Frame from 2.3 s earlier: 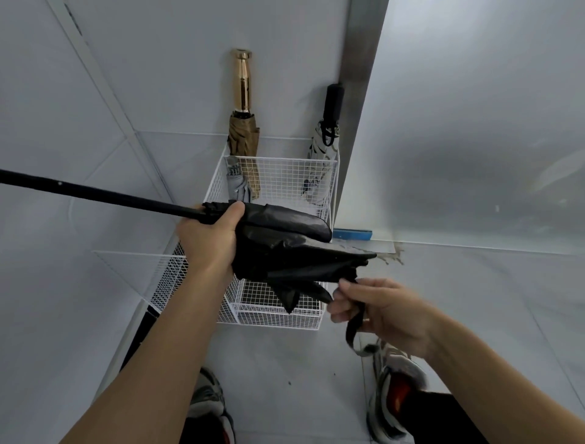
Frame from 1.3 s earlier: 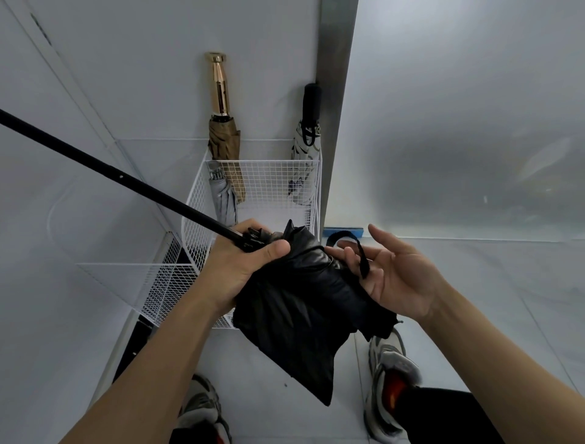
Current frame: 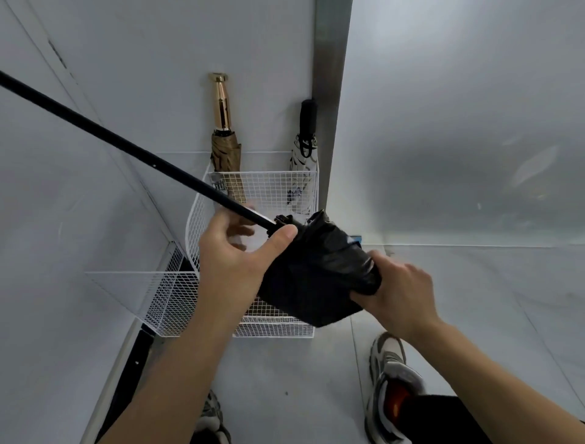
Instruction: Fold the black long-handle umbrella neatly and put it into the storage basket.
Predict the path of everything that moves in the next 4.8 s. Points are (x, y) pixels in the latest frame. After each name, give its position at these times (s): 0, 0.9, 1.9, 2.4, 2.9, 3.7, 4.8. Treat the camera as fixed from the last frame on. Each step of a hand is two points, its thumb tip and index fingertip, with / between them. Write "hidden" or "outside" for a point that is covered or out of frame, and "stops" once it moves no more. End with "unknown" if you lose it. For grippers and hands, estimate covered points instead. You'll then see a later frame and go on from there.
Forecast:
black folding umbrella: (315, 265) (319, 277) (275, 279) (295, 260) (295, 266) (291, 261) (290, 257)
left hand: (296, 228)/(264, 214) (306, 233)/(290, 227) (271, 230)/(263, 217) (296, 235)/(261, 216) (281, 231)/(259, 219) (285, 225)/(256, 221) (293, 206)/(279, 200)
right hand: (349, 291)/(364, 277) (354, 283)/(343, 291) (300, 294)/(283, 304) (343, 249)/(339, 265) (340, 248)/(332, 246) (329, 256)/(329, 281) (323, 258)/(323, 289)

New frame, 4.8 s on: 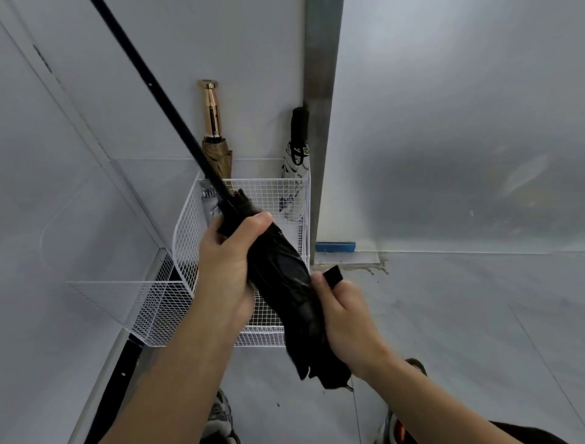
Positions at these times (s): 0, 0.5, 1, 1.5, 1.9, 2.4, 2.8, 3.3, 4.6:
black folding umbrella: (277, 270) (256, 271) (272, 281) (273, 275) (251, 270) (261, 273) (256, 280) (258, 280) (302, 304)
left hand: (279, 217)/(265, 211) (249, 228)/(234, 221) (275, 247)/(267, 224) (273, 221)/(252, 216) (246, 227)/(230, 211) (261, 232)/(248, 209) (259, 241)/(242, 212) (252, 239)/(245, 214) (181, 201)/(211, 213)
right hand: (312, 270)/(311, 303) (289, 309)/(283, 309) (306, 282)/(300, 302) (307, 283)/(307, 298) (293, 299)/(287, 285) (298, 290)/(295, 291) (290, 299)/(288, 301) (299, 279)/(274, 291) (323, 348)/(312, 322)

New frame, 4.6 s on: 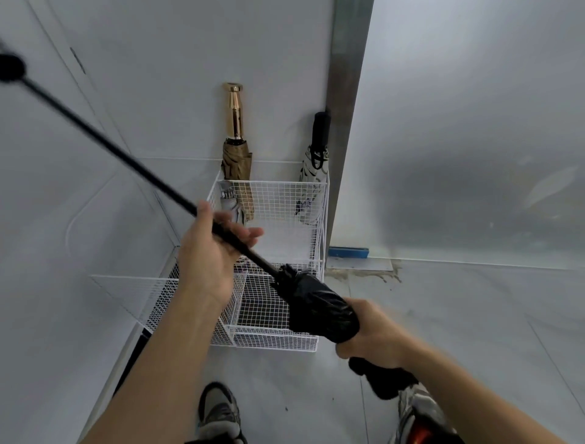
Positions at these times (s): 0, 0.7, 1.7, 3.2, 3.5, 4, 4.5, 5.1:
black folding umbrella: (322, 309) (329, 325) (306, 309) (302, 308) (303, 306) (297, 304) stops
left hand: (207, 201)/(235, 214) (216, 227)/(240, 236) (207, 230)/(234, 233) (181, 218)/(195, 221) (227, 235)/(224, 223) (258, 247)/(241, 224) (268, 257)/(245, 220) (263, 252)/(249, 203)
right hand: (341, 355)/(331, 328) (352, 373)/(348, 349) (321, 357)/(321, 334) (317, 353)/(312, 330) (317, 355)/(316, 334) (301, 346)/(301, 321) (299, 347)/(301, 322) (306, 346)/(279, 339)

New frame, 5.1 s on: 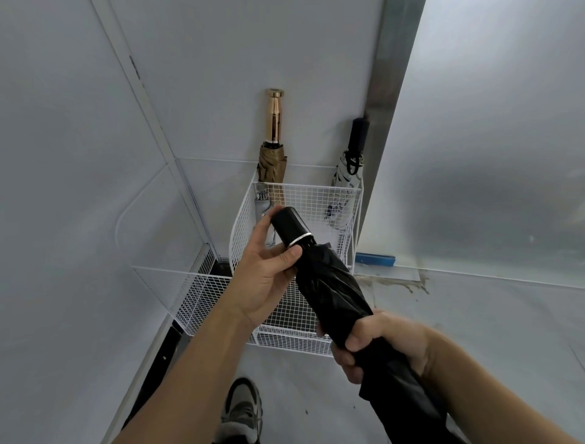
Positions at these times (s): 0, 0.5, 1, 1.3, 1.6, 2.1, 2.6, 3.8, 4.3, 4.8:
black folding umbrella: (340, 307) (342, 306) (329, 308) (333, 307) (335, 307) (333, 307) (336, 308) (348, 181) (335, 221) (342, 222)
left hand: (304, 255)/(291, 207) (306, 252)/(299, 217) (307, 255)/(280, 223) (315, 250)/(290, 222) (315, 255)/(295, 214) (300, 239)/(292, 213) (301, 241)/(302, 222) (252, 247)/(235, 226) (253, 242)/(234, 219) (254, 240)/(235, 220)
right hand: (347, 351)/(318, 342) (345, 361)/(343, 332) (328, 342)/(332, 314) (337, 349)/(338, 326) (336, 359)/(341, 336) (333, 361)/(337, 325) (333, 353)/(338, 327) (331, 191)/(342, 183) (326, 225)/(338, 227) (333, 222)/(348, 240)

